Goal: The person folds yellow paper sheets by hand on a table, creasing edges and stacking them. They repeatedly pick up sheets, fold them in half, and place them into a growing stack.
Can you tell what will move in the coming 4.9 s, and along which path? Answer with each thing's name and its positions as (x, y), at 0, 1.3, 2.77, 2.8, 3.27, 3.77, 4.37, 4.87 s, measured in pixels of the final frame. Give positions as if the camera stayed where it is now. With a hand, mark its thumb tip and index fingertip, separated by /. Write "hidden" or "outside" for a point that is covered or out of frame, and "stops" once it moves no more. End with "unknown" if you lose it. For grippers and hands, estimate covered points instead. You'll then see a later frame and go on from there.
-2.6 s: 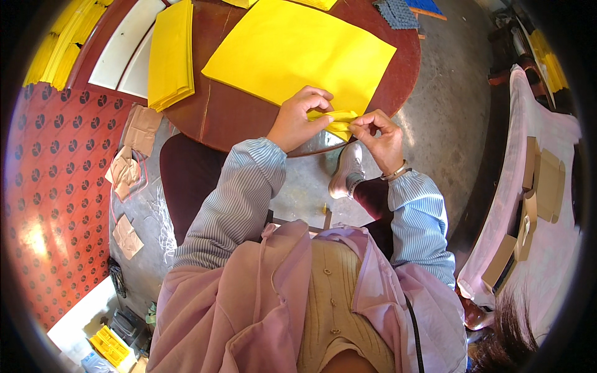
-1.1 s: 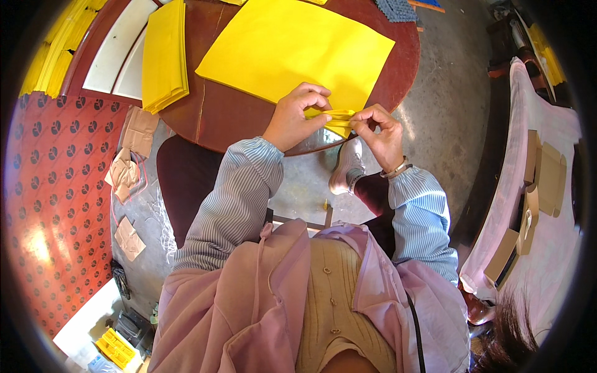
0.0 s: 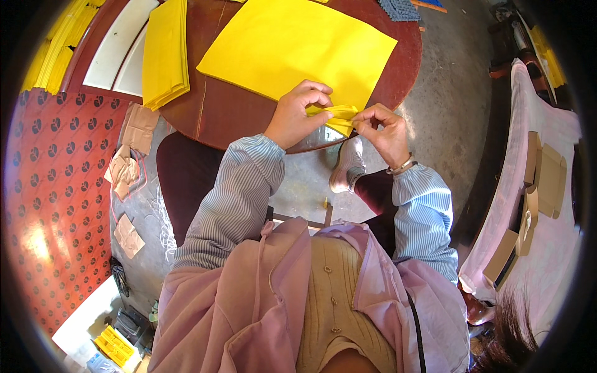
bunch of yellow paper sheets: (300, 49) (298, 51) (307, 60) (307, 60) (308, 60) (304, 67) stops
left hand: (328, 116)/(326, 108) (329, 115)/(327, 105) (352, 130)/(354, 115) (351, 130)/(354, 115) (284, 120)/(294, 86) (224, 77)/(229, 50) (227, 67)/(216, 51) (226, 71)/(210, 50)
right hand: (355, 124)/(355, 120) (356, 116)/(359, 112) (366, 125)/(359, 113) (366, 126)/(359, 114) (368, 119)/(364, 111) (382, 90)/(383, 87) (375, 93)/(395, 76) (376, 93)/(394, 76)

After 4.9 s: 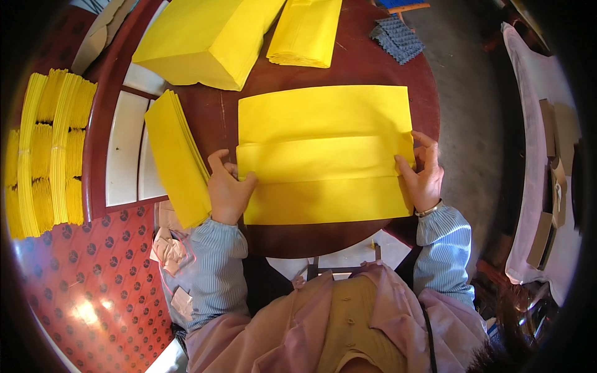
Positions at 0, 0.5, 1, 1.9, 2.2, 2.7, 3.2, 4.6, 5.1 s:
bunch of yellow paper sheets: (325, 157) (327, 156) (333, 141) (326, 130) (330, 120) (325, 119) (308, 153) (321, 172) (314, 167)
left hand: (249, 173)/(224, 153) (270, 163)/(271, 146) (325, 152)/(286, 124) (291, 149)/(251, 138) (310, 136)/(293, 141) (316, 133)/(308, 120) (291, 139)/(319, 120) (286, 190)/(299, 164) (205, 198)/(225, 161)
right hand: (399, 157)/(414, 134) (404, 156)/(411, 131) (395, 144)/(403, 118) (389, 134)/(389, 109) (384, 130)/(384, 104) (391, 129)/(389, 108) (377, 120)/(394, 82) (392, 176)/(376, 165) (405, 152)/(392, 149)

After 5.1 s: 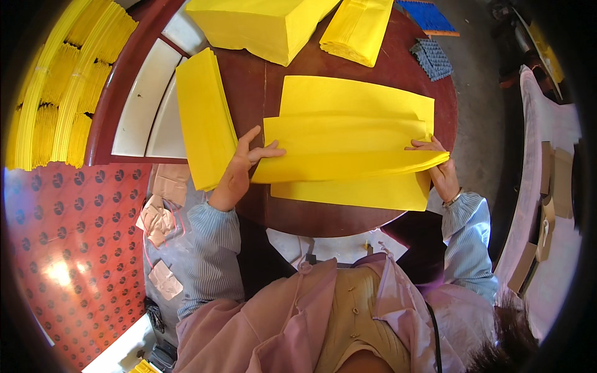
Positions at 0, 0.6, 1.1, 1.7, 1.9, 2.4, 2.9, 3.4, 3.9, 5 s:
bunch of yellow paper sheets: (347, 151) (352, 143) (349, 146) (347, 146) (348, 144) (358, 137) (357, 134) (356, 142) (361, 143) (357, 151)
left hand: (239, 158)/(258, 129) (282, 158)/(251, 127) (279, 159)/(245, 132) (280, 158)/(250, 131) (277, 152)/(270, 122) (342, 142)/(319, 110) (333, 140)/(306, 105) (312, 148)/(302, 116) (301, 143)/(290, 131) (330, 159)/(330, 156)
right hand: (424, 156)/(413, 152) (423, 157)/(423, 144) (421, 154)/(436, 141) (421, 156)/(424, 146) (419, 155)/(420, 143) (424, 143)/(428, 130) (405, 145)/(415, 122) (415, 144)/(419, 121) (420, 139)/(423, 123) (378, 167)/(379, 161)

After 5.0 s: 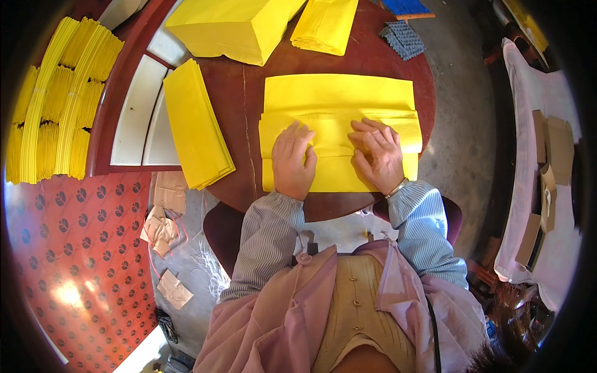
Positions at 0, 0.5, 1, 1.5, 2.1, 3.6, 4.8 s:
left hand: (311, 146)/(310, 143) (320, 152)/(314, 151) (315, 153)/(307, 154) (301, 151)/(298, 143) (303, 165)/(312, 161) (310, 162)/(321, 157) (282, 152)/(281, 138)
right hand: (359, 148)/(359, 142) (363, 153)/(369, 152) (364, 163)/(366, 157) (397, 147)/(399, 145) (368, 167)/(367, 156) (364, 164)/(361, 153) (406, 153)/(412, 149)

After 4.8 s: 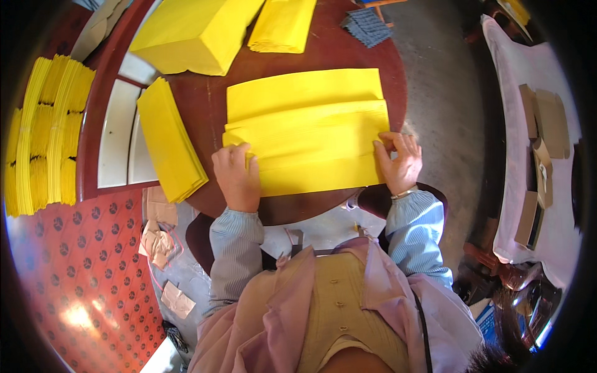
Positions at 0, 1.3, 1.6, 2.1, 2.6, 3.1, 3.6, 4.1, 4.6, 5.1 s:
bunch of yellow paper sheets: (310, 135) (310, 130) (306, 133) (313, 151) (156, 163) (177, 134) (175, 135) (176, 136) (172, 141) (166, 129)
right hand: (379, 144)/(385, 139) (352, 123)/(363, 96) (365, 109)/(363, 93) (378, 128)/(377, 120) (215, 201)/(204, 188) (196, 159)/(197, 150) (195, 165)/(203, 164) (203, 164)/(214, 172) (200, 164)/(213, 172) (315, 76)/(318, 69)

